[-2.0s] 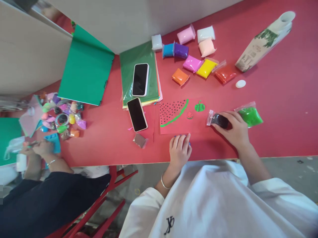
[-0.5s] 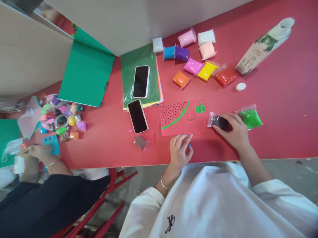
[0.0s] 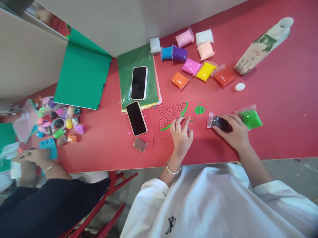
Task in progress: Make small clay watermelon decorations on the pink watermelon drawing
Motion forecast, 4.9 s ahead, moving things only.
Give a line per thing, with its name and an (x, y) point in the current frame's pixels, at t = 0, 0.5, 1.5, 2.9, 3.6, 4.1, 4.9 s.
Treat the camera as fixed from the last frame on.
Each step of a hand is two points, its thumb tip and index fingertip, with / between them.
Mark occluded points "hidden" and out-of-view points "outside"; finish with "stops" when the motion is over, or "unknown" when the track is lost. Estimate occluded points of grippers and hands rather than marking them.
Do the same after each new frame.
bag of black clay: (219, 122) (219, 122) (217, 123) (208, 128) (202, 133) (203, 130) (201, 135)
left hand: (187, 130)/(190, 118) (187, 130)/(190, 119) (185, 130)/(188, 119) (191, 134)/(199, 128) (193, 135)/(196, 134) (192, 141)/(198, 131) (191, 137)/(194, 135)
right hand: (213, 126)/(218, 117) (213, 127)/(217, 117) (213, 127)/(215, 117) (206, 132)/(207, 122) (202, 135)/(200, 128) (198, 136)/(200, 125) (197, 137)/(198, 130)

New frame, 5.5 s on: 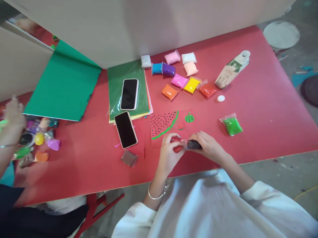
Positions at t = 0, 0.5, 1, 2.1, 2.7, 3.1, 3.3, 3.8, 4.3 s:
bag of black clay: (192, 144) (191, 142) (184, 141) (175, 144) (184, 137) (185, 139) (183, 141) (183, 143) (184, 145)
left hand: (185, 147)/(186, 146) (185, 144)/(185, 144) (176, 145)/(176, 142) (167, 149)/(167, 148) (154, 149)/(156, 144) (160, 150)/(165, 145) (163, 151)/(171, 145) (168, 149)/(173, 145) (175, 148)/(176, 148)
right hand: (190, 148)/(188, 142) (188, 145)/(187, 139) (181, 146)/(180, 139) (173, 147)/(170, 142) (181, 141)/(181, 133) (183, 143)/(182, 134) (179, 146)/(178, 137) (181, 147)/(179, 139) (183, 148)/(179, 142)

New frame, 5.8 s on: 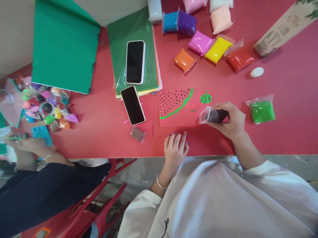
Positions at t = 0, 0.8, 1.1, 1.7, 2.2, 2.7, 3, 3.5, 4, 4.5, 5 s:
bag of black clay: (213, 116) (213, 114) (213, 113) (214, 112) (216, 108) (216, 108) (215, 107) (213, 105) (211, 108) (204, 117) (203, 122)
left hand: (185, 143)/(186, 134) (184, 143)/(187, 133) (184, 142)/(187, 132) (184, 126)/(186, 115) (187, 119)/(190, 108) (188, 119)/(189, 106) (188, 118)/(191, 108) (188, 118)/(190, 107) (188, 118)/(192, 110) (194, 120)/(195, 119) (193, 124)/(195, 123)
right hand: (204, 123)/(212, 110) (204, 121)/(211, 108) (204, 120)/(212, 107) (204, 119)/(213, 106) (206, 115)/(217, 101) (205, 115)/(215, 102) (205, 114)/(215, 100) (203, 112)/(213, 99) (202, 114)/(210, 102) (200, 121)/(201, 113) (200, 126)/(200, 118)

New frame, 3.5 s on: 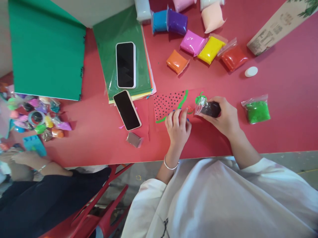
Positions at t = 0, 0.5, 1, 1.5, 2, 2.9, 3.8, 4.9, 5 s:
bag of black clay: (208, 108) (207, 111) (200, 121) (199, 125) (207, 119) (207, 122) (202, 124) (215, 120) (209, 125)
left hand: (184, 121)/(186, 110) (184, 122)/(187, 115) (191, 124)/(191, 123) (189, 128)/(191, 127) (188, 125)/(190, 122) (189, 132)/(195, 124) (193, 128)/(193, 128) (187, 138)/(190, 131) (188, 139)/(192, 130)
right hand: (199, 116)/(208, 102) (199, 117)/(206, 104) (197, 125)/(197, 117) (196, 129)/(196, 122) (200, 124)/(204, 114) (200, 129)/(203, 117) (198, 130)/(198, 122) (205, 127)/(211, 115) (202, 129)/(206, 120)

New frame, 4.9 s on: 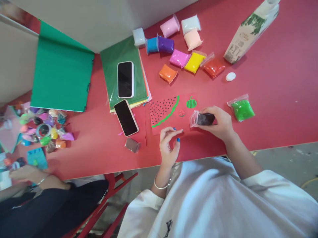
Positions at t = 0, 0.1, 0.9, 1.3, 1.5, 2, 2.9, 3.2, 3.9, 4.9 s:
bag of black clay: (203, 119) (198, 124) (196, 128) (195, 129) (195, 129) (195, 128) (206, 121) stops
left hand: (179, 138)/(182, 131) (180, 138)/(182, 129) (186, 131)/(188, 128) (186, 132)/(187, 131) (187, 133)/(187, 134) (186, 132)/(187, 132) (175, 144)/(177, 137) (179, 151)/(179, 141) (181, 151)/(182, 141) (169, 125)/(174, 113)
right hand: (195, 126)/(199, 115) (192, 128)/(195, 119) (192, 132)/(192, 125) (192, 134)/(192, 126) (191, 134)/(191, 126) (191, 133)/(191, 124) (198, 129)/(203, 117) stops

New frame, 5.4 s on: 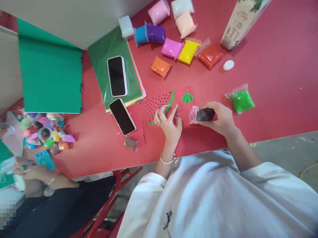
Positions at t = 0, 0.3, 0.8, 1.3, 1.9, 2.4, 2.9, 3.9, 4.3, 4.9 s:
bag of black clay: (202, 115) (203, 114) (202, 115) (202, 115) (200, 116) (197, 121) (196, 122) (199, 119) stops
left hand: (175, 118)/(177, 106) (175, 118)/(178, 106) (176, 118)/(178, 107) (176, 118)/(177, 108) (188, 123)/(189, 121) (187, 125)/(188, 125) (187, 126)/(187, 127) (173, 131)/(174, 129) (171, 131)/(175, 134) (171, 117)/(173, 114)
right hand: (195, 123)/(200, 110) (195, 123)/(200, 110) (196, 122)/(200, 110) (195, 122)/(200, 109) (193, 124)/(197, 112) (192, 128)/(194, 117) (192, 129)/(193, 119) (192, 126)/(195, 114) stops

